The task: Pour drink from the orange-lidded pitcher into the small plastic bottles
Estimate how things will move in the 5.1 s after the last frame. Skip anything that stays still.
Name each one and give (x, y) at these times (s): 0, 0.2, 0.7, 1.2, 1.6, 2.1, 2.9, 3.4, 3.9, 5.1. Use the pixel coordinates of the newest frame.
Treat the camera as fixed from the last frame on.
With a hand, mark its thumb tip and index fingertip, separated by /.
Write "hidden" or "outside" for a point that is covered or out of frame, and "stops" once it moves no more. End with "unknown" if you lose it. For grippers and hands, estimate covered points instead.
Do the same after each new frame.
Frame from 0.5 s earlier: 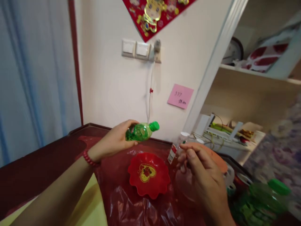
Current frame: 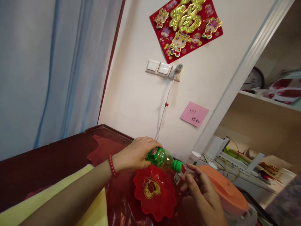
small green plastic bottle: (159, 157) (158, 161) (158, 163) (159, 162) (158, 163) (159, 163) (166, 156) (167, 171) (166, 172) (172, 174)
green bottle cap: (178, 166) (179, 172) (178, 173) (178, 173) (176, 172) (178, 172) (197, 170) (207, 171) (212, 172) (236, 186)
left hand: (152, 160)/(163, 151) (154, 165)/(166, 155) (153, 167)/(165, 158) (152, 167)/(165, 158) (151, 169)/(164, 158) (153, 169)/(165, 158) (159, 167)/(164, 149) (164, 173)/(162, 159) (160, 178)/(163, 159) unknown
right hand: (187, 175)/(187, 165) (182, 176)/(182, 169) (178, 177)/(176, 171) (176, 175)/(174, 170) (177, 178)/(175, 166) (177, 176)/(176, 167) (196, 174)/(193, 167) (207, 177)/(204, 169) (210, 178)/(208, 169) (227, 199)/(242, 194)

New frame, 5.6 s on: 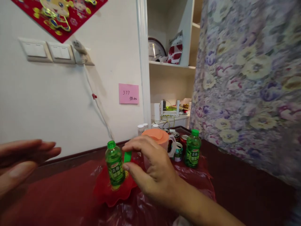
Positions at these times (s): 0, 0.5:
right hand: (128, 165)/(123, 154) outside

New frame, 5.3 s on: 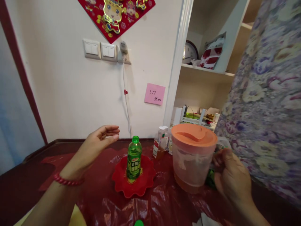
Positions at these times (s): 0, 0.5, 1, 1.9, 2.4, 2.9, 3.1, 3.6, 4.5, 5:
small green plastic bottle: (134, 160) (129, 162) stops
clear pitcher with orange lid: (192, 158) (177, 156) (174, 153) (169, 147) (169, 144) (170, 142) (170, 141) (170, 139) stops
left hand: (120, 135)/(118, 128) (133, 165)/(135, 142) (136, 166)/(136, 150) (137, 168)/(137, 152) (138, 168)/(137, 153) (138, 167)/(137, 152) stops
right hand: (226, 148)/(221, 159) (199, 135)/(197, 143) unknown

